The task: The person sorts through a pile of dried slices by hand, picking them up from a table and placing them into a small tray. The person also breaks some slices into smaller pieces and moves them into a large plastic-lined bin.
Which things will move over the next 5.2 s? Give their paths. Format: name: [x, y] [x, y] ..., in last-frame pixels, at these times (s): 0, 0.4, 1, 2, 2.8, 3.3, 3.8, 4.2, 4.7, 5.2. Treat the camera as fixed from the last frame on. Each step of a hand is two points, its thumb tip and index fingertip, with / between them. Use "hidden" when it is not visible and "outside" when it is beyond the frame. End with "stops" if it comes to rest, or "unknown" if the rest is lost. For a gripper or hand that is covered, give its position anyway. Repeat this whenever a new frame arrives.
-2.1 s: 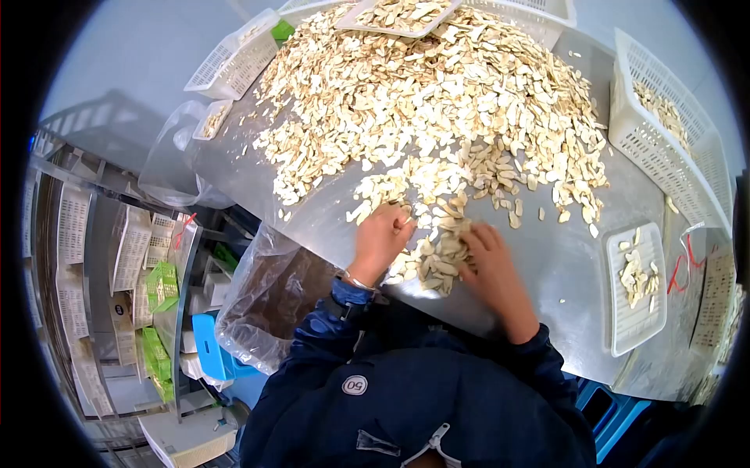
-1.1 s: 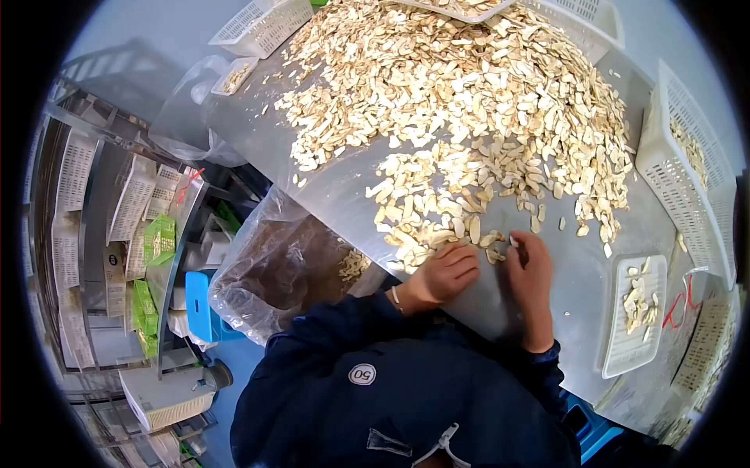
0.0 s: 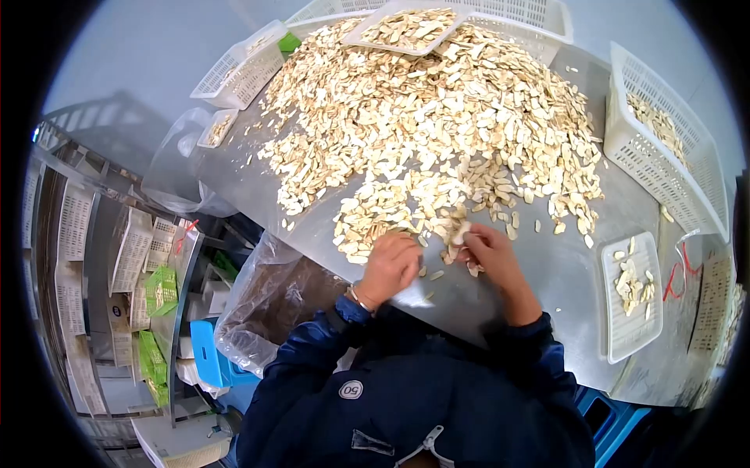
left hand: [415, 258]/[420, 250] [489, 310]/[500, 299] [431, 269]/[429, 255] [392, 217]/[383, 198] [417, 194]/[413, 173] [448, 235]/[444, 213] [340, 261]/[334, 250] [380, 218]/[365, 196] [323, 241]/[317, 241] [302, 200]/[297, 199]
right hand: [466, 232]/[460, 234] [635, 264]/[631, 251] [513, 240]/[509, 236] [476, 242]/[470, 240] [503, 235]/[510, 218] [491, 242]/[491, 224] [490, 244]/[489, 230] stops

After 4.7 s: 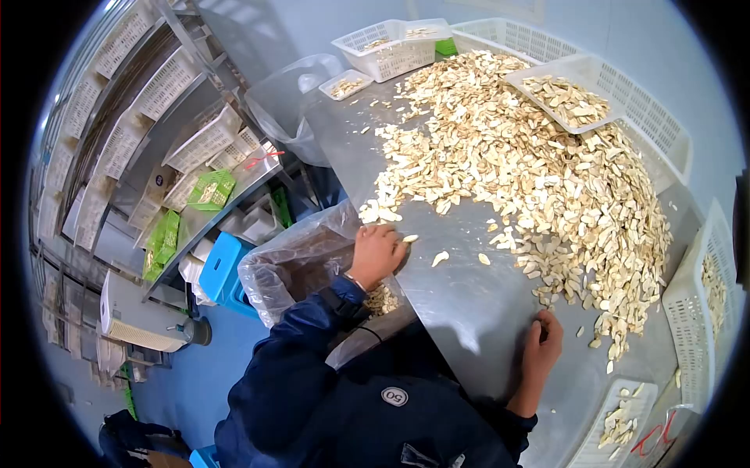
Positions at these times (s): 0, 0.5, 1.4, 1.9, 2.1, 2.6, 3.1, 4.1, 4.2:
left hand: [403, 243]/[398, 240] [402, 196]/[398, 192] [372, 202]/[373, 198] [375, 206]/[380, 203] [387, 205]/[391, 200] [443, 212]/[445, 208] [468, 263]/[479, 259] [557, 300]/[560, 294] [540, 288]/[545, 281]
right hand: [538, 326]/[542, 316] [539, 325]/[543, 315] [539, 325]/[542, 315] [539, 326]/[542, 316] [538, 326]/[542, 316] [538, 326]/[541, 317] [542, 322]/[541, 315] [588, 334]/[585, 325] [572, 328]/[573, 319]

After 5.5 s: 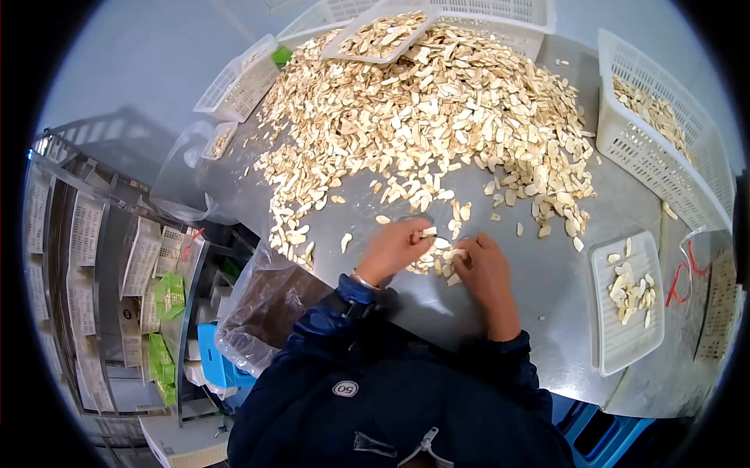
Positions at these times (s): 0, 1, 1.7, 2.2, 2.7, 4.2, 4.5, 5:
left hand: [428, 239]/[426, 230] [415, 155]/[405, 170] [405, 244]/[404, 235] [413, 227]/[404, 231] [440, 220]/[443, 198] [483, 268]/[489, 250] [367, 245]/[366, 236] [434, 261]/[434, 244]
right hand: [460, 258]/[462, 246] [470, 238]/[465, 239] [462, 265]/[466, 254] [471, 250]/[473, 247] [488, 230]/[467, 233] [532, 227]/[527, 221] [528, 227]/[523, 221] [590, 235]/[579, 229]

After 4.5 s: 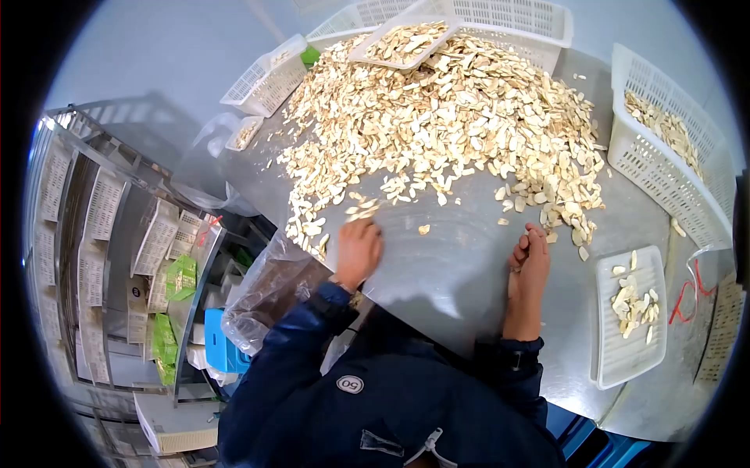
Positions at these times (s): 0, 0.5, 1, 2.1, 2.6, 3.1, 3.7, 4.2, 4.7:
shallow white tray full of slices: [405, 41] [405, 41] [405, 41] [405, 41] [405, 41] [405, 41] [405, 41] [399, 39] [403, 63]
left hand: [379, 239]/[378, 230] [441, 258]/[442, 241] [469, 267]/[484, 265] [459, 253]/[474, 251] [461, 250]/[473, 248] [459, 248]/[472, 248] [466, 248]/[476, 248] [463, 245]/[476, 245] [464, 240]/[471, 245]
right hand: [533, 231]/[529, 225] [592, 241]/[582, 236] [585, 196]/[602, 185] [567, 160]/[574, 160] [470, 39]/[469, 46] [453, 95]/[463, 97] [444, 71]/[448, 83] [432, 37]/[429, 46] [445, 63]/[446, 72]

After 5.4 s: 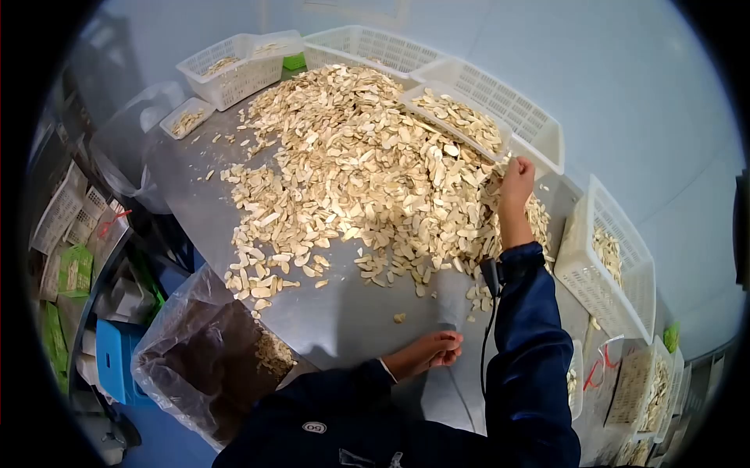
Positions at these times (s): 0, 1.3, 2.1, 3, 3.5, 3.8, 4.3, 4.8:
left hand: [456, 341]/[463, 342] [395, 219]/[393, 216] [371, 177]/[376, 174] [359, 239]/[365, 241] [367, 199]/[362, 187] [365, 199]/[359, 196] [365, 206]/[358, 196] [376, 204]/[364, 203]
right hand: [513, 160]/[511, 159] [451, 202]/[449, 205] [420, 201]/[419, 203] [392, 205]/[391, 199] [399, 194]/[401, 198] [391, 199]/[402, 200] [396, 196]/[402, 198] [415, 237]/[407, 249]

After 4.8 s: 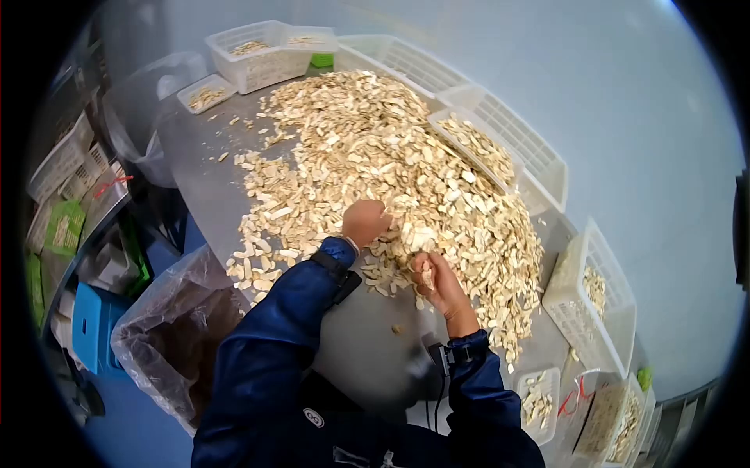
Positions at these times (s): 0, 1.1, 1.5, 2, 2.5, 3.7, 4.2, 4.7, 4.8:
handful of dried slices: [427, 275] [421, 319] [433, 344] [431, 343] [416, 340] [412, 356] [400, 380] stops
left hand: [392, 216]/[380, 213] [427, 306]/[435, 307] [444, 328]/[447, 331] [446, 330]/[447, 330] [427, 321]/[432, 324] [430, 349]/[436, 357] [418, 373]/[429, 374] [413, 373]/[423, 374] [412, 370]/[421, 370]
right hand: [428, 253]/[419, 263] [453, 276]/[451, 274] [471, 270]/[476, 267] [467, 271]/[472, 271] [467, 269]/[471, 271] [404, 280]/[404, 271] [429, 295]/[430, 290] [420, 243]/[429, 235] [415, 253]/[423, 244]

